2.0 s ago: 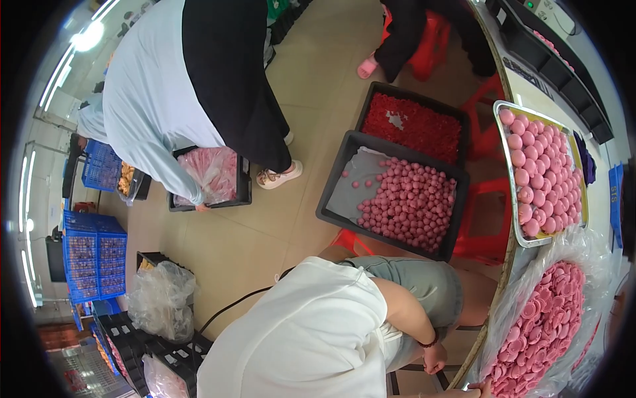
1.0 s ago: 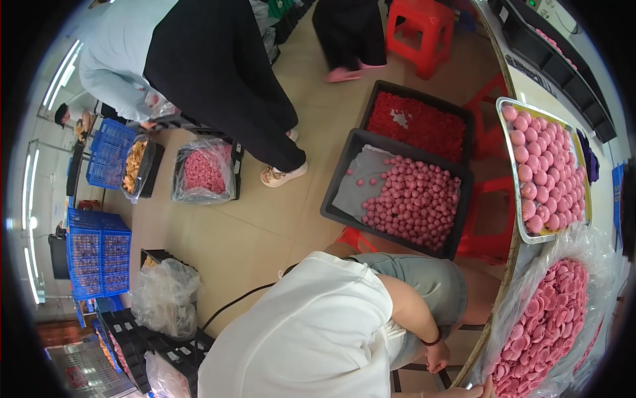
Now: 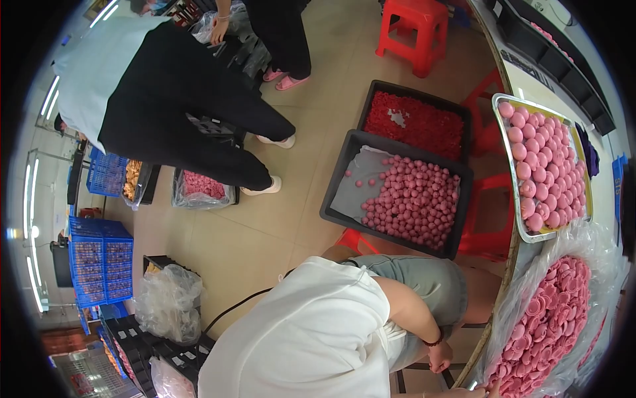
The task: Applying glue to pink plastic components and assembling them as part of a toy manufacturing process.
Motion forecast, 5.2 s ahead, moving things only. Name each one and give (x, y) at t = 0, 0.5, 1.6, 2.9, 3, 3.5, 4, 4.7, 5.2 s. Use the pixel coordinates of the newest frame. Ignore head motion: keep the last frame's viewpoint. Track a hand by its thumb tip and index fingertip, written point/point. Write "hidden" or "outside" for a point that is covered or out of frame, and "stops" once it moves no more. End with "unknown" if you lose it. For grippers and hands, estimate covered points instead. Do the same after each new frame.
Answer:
right hand: (490, 395)/(501, 381) (493, 389)/(502, 379) (491, 391)/(503, 380) outside/(488, 393) outside/(484, 394) outside/(495, 395) (490, 394)/(491, 394) (483, 394)/(497, 389) (486, 393)/(498, 387)

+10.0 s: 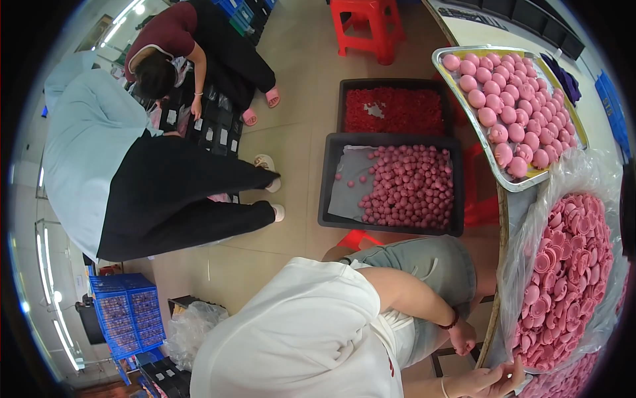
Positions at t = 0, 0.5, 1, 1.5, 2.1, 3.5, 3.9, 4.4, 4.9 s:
left hand: (458, 354)/(460, 354) (459, 354)/(461, 354) (459, 356)/(461, 355) (497, 319)/(504, 315) (483, 245)/(491, 245) (480, 238)/(483, 246) (497, 236)/(506, 247) (483, 233)/(490, 243) (486, 227)/(494, 239)
right hand: (512, 370)/(522, 356) (510, 370)/(524, 356) (511, 367)/(522, 355) (511, 365)/(522, 354) (508, 364)/(521, 353) (504, 362)/(516, 352) (513, 362)/(521, 356) (509, 358)/(518, 351) (510, 357)/(518, 350)

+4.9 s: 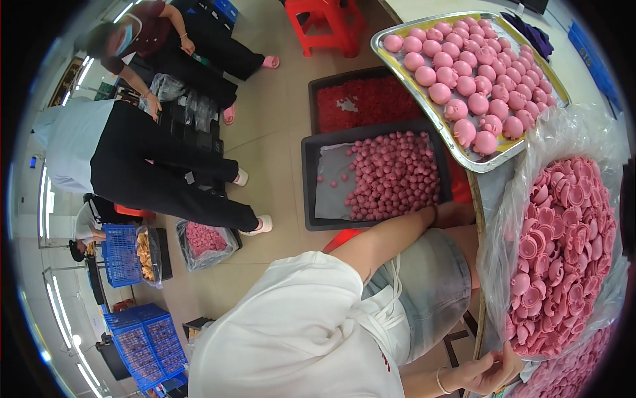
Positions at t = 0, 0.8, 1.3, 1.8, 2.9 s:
left hand: (473, 207)/(484, 217) (454, 223)/(456, 232) (462, 230)/(453, 223) (467, 228)/(474, 226) (468, 234)/(465, 238)

